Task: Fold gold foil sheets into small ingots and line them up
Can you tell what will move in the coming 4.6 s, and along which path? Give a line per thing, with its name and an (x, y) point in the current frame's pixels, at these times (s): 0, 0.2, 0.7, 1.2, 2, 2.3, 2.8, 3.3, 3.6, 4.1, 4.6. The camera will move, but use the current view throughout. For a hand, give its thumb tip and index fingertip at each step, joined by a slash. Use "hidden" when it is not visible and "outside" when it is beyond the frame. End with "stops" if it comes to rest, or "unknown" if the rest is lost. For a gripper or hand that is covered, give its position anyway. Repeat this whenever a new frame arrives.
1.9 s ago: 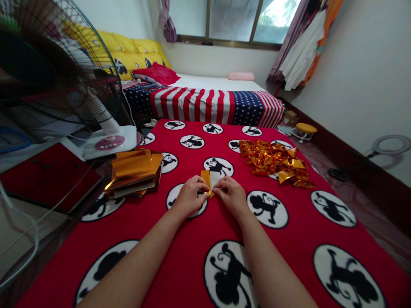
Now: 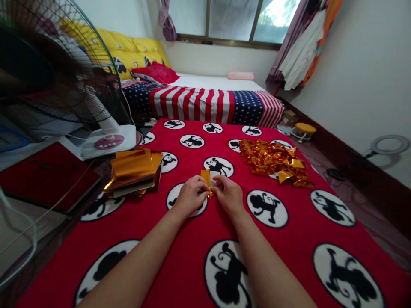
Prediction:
right hand: (215, 187)/(213, 180) (216, 187)/(213, 178) (215, 185)/(216, 181) (220, 198)/(213, 197) (217, 204)/(209, 197) (217, 206)/(209, 199) (214, 207)/(207, 205) (221, 201)/(213, 191) stops

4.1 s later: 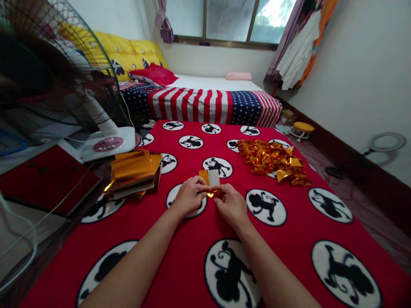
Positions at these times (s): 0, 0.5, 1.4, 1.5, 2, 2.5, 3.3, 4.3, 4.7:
partly folded gold foil sheet: (209, 181) (210, 182) (209, 180) (210, 180) (210, 181) (209, 181) (211, 182) (215, 175) (216, 174)
left hand: (205, 192)/(213, 191) (202, 196)/(213, 190) (208, 187)/(211, 188) (208, 186)/(210, 189) (208, 187)/(211, 189) (208, 187)/(210, 189) (206, 190)/(207, 184) (209, 180)/(207, 176) (209, 179)/(210, 187)
right hand: (218, 198)/(213, 189) (218, 199)/(214, 190) (215, 188)/(215, 188) (215, 187)/(215, 188) (213, 186)/(213, 186) (213, 184)/(214, 187) (222, 187)/(220, 178) (217, 181)/(224, 171) (216, 181)/(221, 176)

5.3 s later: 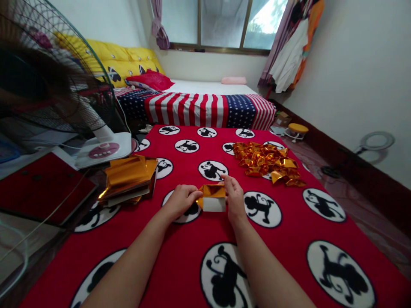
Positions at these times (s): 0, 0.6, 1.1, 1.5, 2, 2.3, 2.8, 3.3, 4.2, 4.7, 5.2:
partly folded gold foil sheet: (213, 198) (200, 208) (197, 210) (198, 213) (203, 209) (201, 210) (201, 207) (200, 204) stops
left hand: (203, 192)/(196, 202) (196, 194)/(187, 196) (196, 195)/(191, 196) (198, 198)/(198, 199) (203, 200)/(201, 200) (204, 201)/(201, 200) (202, 213)/(204, 204) (201, 216)/(205, 205) (201, 219)/(205, 206) (200, 219)/(205, 206) (203, 210)/(205, 205)
right hand: (224, 178)/(220, 177) (206, 200)/(206, 199) (209, 207)/(207, 207) (214, 211)/(210, 212) (219, 220)/(209, 209) (219, 218)/(207, 210) (213, 216)/(206, 214) (205, 211)/(203, 211) (204, 211)/(203, 211) stops

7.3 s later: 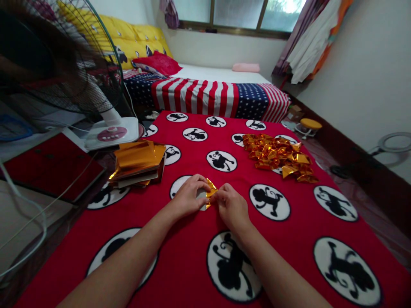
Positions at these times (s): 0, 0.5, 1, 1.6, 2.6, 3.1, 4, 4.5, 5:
left hand: (208, 199)/(212, 193) (206, 196)/(210, 194) (206, 196)/(210, 193) (204, 193)/(209, 195) (208, 196)/(215, 194) (210, 206)/(216, 195) (210, 199)/(216, 199) (211, 203)/(213, 202) (211, 206)/(209, 205)
right hand: (217, 197)/(211, 201) (219, 197)/(220, 189) (210, 199)/(212, 200) (218, 184)/(218, 184) (216, 193)/(217, 191) (221, 206)/(216, 197) (219, 206)/(214, 194) (218, 200)/(215, 198) (216, 198)/(217, 198)

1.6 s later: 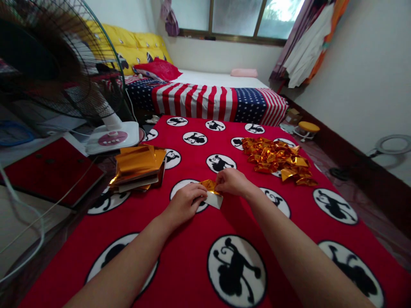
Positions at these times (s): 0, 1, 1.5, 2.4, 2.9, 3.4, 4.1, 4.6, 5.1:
left hand: (205, 197)/(209, 199) (209, 200)/(215, 198) (211, 210)/(216, 199) (210, 203)/(216, 203) (212, 207)/(213, 206) (211, 210)/(209, 209) (205, 204)/(205, 200) (206, 203)/(211, 197) (210, 200)/(210, 198)
right hand: (218, 188)/(218, 188) (216, 197)/(217, 195) (221, 210)/(216, 201) (219, 210)/(214, 198) (218, 204)/(215, 202) (216, 202)/(217, 202) (215, 200)/(217, 201) stops

